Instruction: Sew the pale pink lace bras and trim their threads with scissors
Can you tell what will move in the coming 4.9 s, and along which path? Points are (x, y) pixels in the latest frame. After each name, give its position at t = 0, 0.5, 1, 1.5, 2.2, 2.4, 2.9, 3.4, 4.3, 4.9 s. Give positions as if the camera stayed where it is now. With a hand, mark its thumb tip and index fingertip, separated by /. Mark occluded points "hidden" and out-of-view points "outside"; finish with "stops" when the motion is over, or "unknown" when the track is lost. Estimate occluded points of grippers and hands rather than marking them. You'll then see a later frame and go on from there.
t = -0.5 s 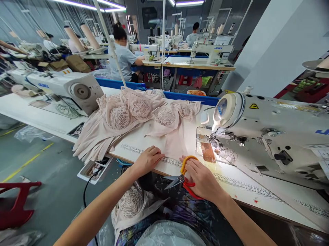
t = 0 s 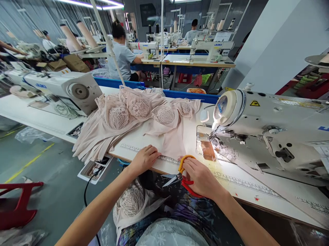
red and yellow handled scissors: (180, 176) (180, 177) (183, 178) (182, 176) (182, 176) (182, 176) (182, 176) (182, 175) (178, 129) (182, 207)
pale pink lace bra: (168, 126) (168, 126) (168, 126) (168, 126) (168, 126) (168, 126) (168, 126) (168, 126) (169, 125) (122, 186)
left hand: (157, 155)/(160, 155) (157, 158)/(159, 156) (156, 158)/(158, 156) (156, 158)/(159, 156) (153, 162)/(162, 157) (153, 161)/(161, 156) (152, 155)/(162, 157) (154, 159)/(160, 156) (165, 131)/(169, 125) (77, 195)/(86, 197)
right hand: (187, 175)/(181, 171) (187, 174)/(180, 172) (191, 173)/(184, 174) (190, 173)/(182, 172) (190, 172)/(182, 172) (190, 172)/(181, 171) (189, 171)/(182, 170) (190, 170)/(182, 169) (178, 131)/(182, 132) (186, 195)/(179, 196)

